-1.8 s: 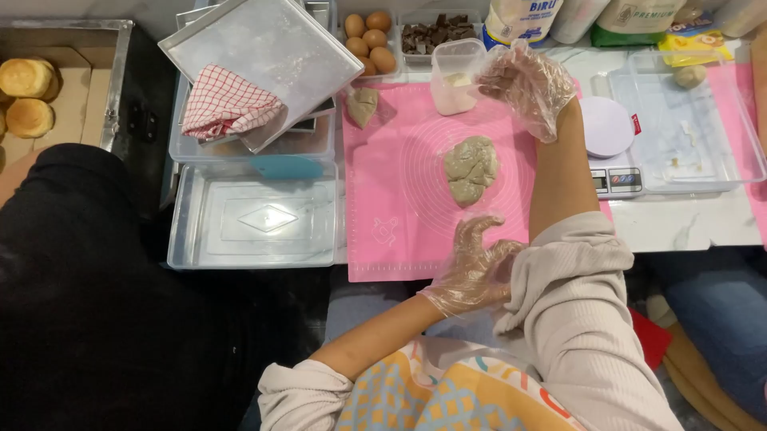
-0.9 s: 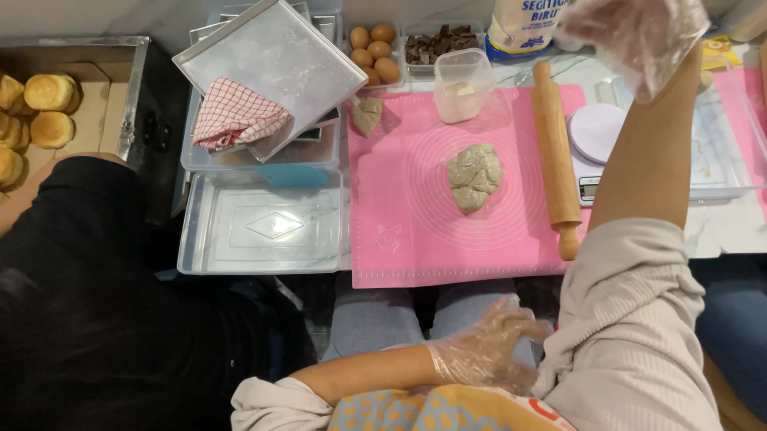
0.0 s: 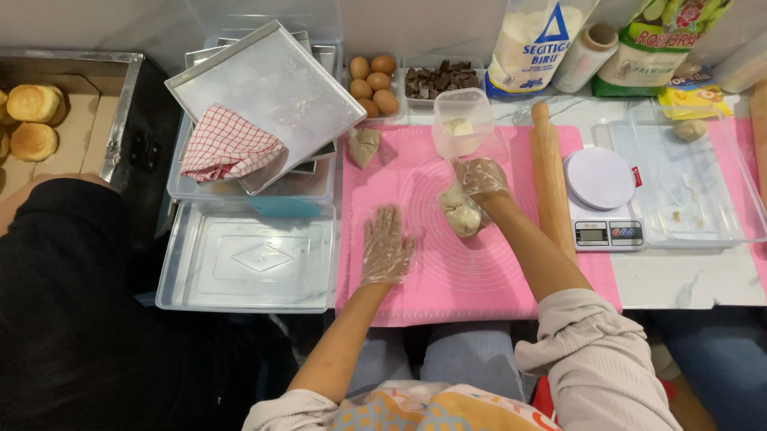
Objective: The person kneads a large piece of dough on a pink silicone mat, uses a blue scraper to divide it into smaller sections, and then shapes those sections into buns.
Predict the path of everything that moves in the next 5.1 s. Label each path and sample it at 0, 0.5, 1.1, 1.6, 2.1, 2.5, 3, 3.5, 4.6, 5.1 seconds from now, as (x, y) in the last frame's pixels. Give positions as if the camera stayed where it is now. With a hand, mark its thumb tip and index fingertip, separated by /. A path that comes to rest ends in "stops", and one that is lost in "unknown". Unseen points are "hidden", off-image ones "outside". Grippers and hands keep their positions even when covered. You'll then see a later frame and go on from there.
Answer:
large piece of dough: (461, 210) (451, 219) (444, 225) (450, 215) (447, 210) (451, 192) (438, 225) (435, 204) (459, 228) (450, 204)
left hand: (415, 239)/(397, 209) (410, 239)/(399, 212) (408, 236)/(398, 210) (409, 239)/(400, 213) (410, 235)/(400, 210) (406, 234)/(398, 207) (408, 236)/(398, 209) (405, 234)/(397, 210) (403, 237)/(393, 209) (398, 233)/(389, 208)
right hand: (451, 168)/(465, 180) (426, 198)/(445, 204) (427, 196)/(448, 217) (454, 177)/(450, 165) (422, 193)/(446, 184) (450, 159)/(458, 173) (422, 228)/(434, 232) (438, 183)/(439, 187) (442, 224)/(461, 225) (454, 183)/(445, 164)

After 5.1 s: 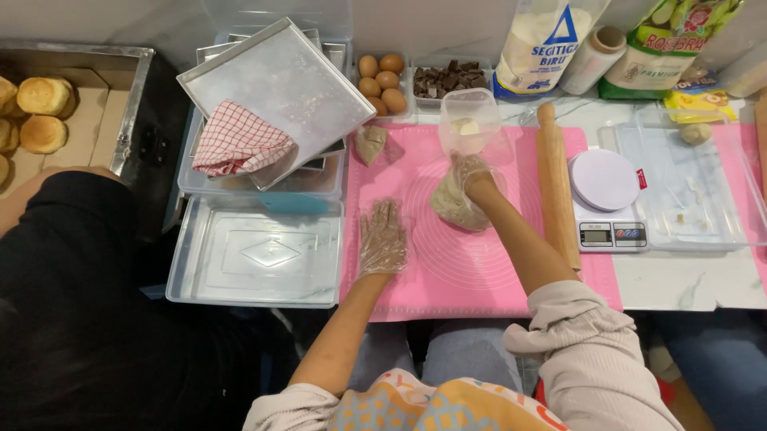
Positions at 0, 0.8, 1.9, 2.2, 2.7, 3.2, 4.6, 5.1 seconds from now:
large piece of dough: (458, 201) (467, 201) (444, 200) (445, 191) (437, 194) (436, 192) (437, 192) (445, 192)
red and white checkered cloth: (237, 142) (237, 142) (237, 142) (237, 142) (237, 142) (230, 137) (194, 235) (194, 245)
left hand: (404, 229)/(396, 204) (466, 184)/(457, 190) (422, 250)/(401, 216) (422, 260)/(392, 229) (246, 178)/(226, 148) (209, 143)/(204, 144) (186, 234)/(161, 229) (244, 225)/(206, 211)
right hand: (461, 181)/(452, 162) (481, 161)/(482, 166) (421, 216)/(435, 162) (423, 199)/(435, 156) (422, 197)/(427, 156) (423, 194)/(424, 157) (427, 200)/(419, 170) (441, 189)/(440, 167)

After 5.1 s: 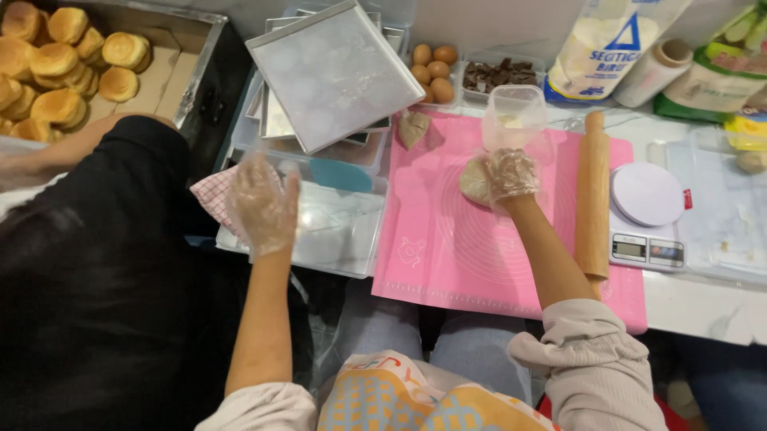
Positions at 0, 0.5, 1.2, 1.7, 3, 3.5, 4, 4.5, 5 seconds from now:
large piece of dough: (483, 181) (495, 182) (483, 219) (489, 219) (515, 205) (516, 206) (526, 202) (541, 197) (518, 185)
left hand: (295, 173)/(264, 153) (457, 238)/(432, 201) (443, 223)/(428, 195) stops
right hand: (480, 177)/(482, 155) (511, 177)/(511, 162) (452, 215)/(470, 213) (487, 179)/(489, 196) (530, 186)/(525, 165) (523, 162)/(535, 176) (555, 150)/(585, 124) (503, 226)/(490, 196) (523, 195)/(511, 167)

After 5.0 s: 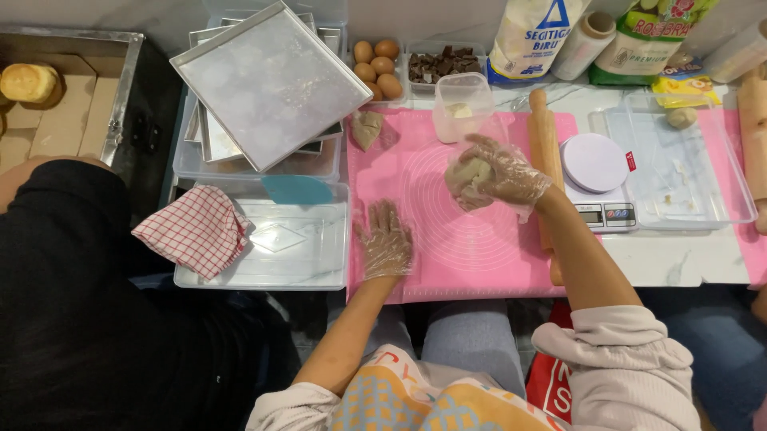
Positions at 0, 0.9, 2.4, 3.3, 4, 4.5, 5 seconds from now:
large piece of dough: (471, 181) (456, 191) (472, 189) (458, 206) (460, 202) stops
left hand: (408, 230)/(391, 205) (405, 230)/(389, 204) (407, 231)/(390, 204) (408, 223)/(391, 200) (442, 184)/(434, 194) (395, 153)/(407, 145) (343, 162)/(382, 127)
right hand: (477, 189)/(462, 163) (444, 147)/(452, 174) (450, 166)/(474, 161) (482, 190)/(486, 193) (471, 160)/(472, 179) (479, 170)/(482, 158) (411, 263)/(413, 260)

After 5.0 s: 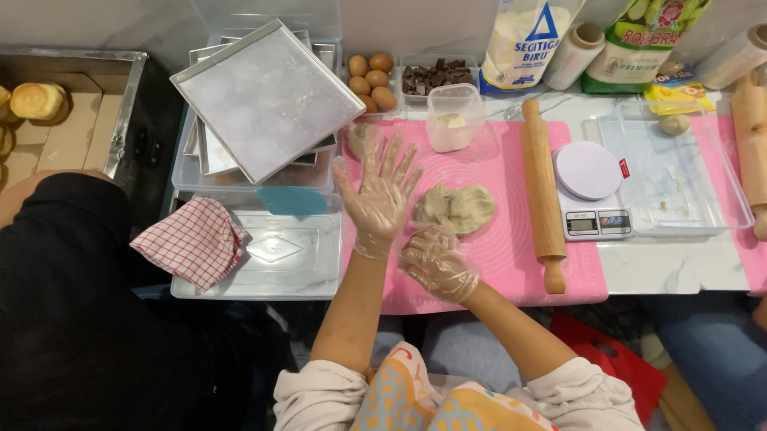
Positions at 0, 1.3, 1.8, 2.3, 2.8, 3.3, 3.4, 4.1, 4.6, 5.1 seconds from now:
large piece of dough: (455, 208) (481, 171) (441, 200) (448, 214) (434, 219) (453, 197) (451, 196) (436, 206) (446, 194) (425, 201)
left hand: (331, 170)/(370, 134) (404, 235)/(380, 210) (410, 224)/(386, 201) (449, 202)/(451, 199) (407, 220)/(404, 215) (455, 191)/(439, 176) (462, 187)/(446, 176) (418, 169)/(420, 175) (419, 161)/(425, 169) (414, 158)/(415, 174)
right hand: (402, 268)/(405, 266) (477, 156)/(482, 148) (454, 168)/(452, 165) (447, 198)/(445, 191) (404, 224)/(416, 237) (458, 147)/(465, 166) (457, 166)/(467, 167) (456, 160)/(452, 179) (471, 182)/(482, 168) (432, 204)/(446, 172)

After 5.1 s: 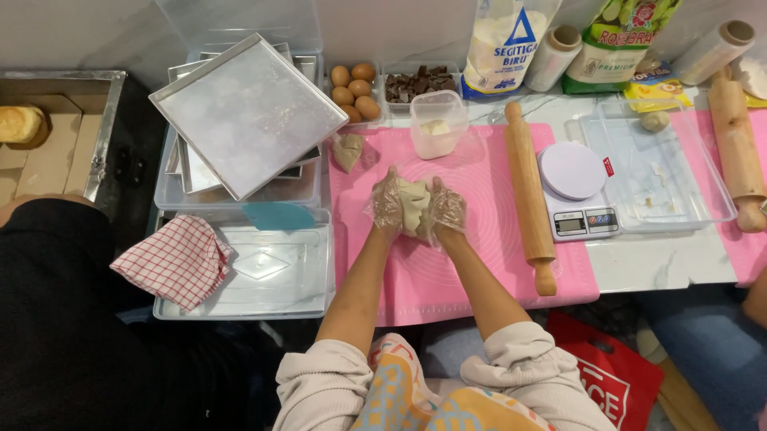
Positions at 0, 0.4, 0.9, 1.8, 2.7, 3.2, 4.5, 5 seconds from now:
large piece of dough: (416, 207) (420, 207) (423, 192) (458, 198) (453, 180) (448, 196) (439, 185) (439, 185)
left hand: (402, 164)/(404, 180) (402, 197)/(392, 176) (419, 215)/(394, 193) (435, 191)/(427, 173) (442, 210)/(430, 184) (424, 168)/(432, 172) (498, 232)/(489, 239) (333, 174)/(368, 125)
right hand: (423, 210)/(436, 177) (434, 191)/(442, 184) (440, 176)/(451, 172) (475, 160)/(462, 181) (443, 184)/(476, 165) (444, 189)/(463, 173) (491, 168)/(470, 149) (400, 239)/(401, 217)

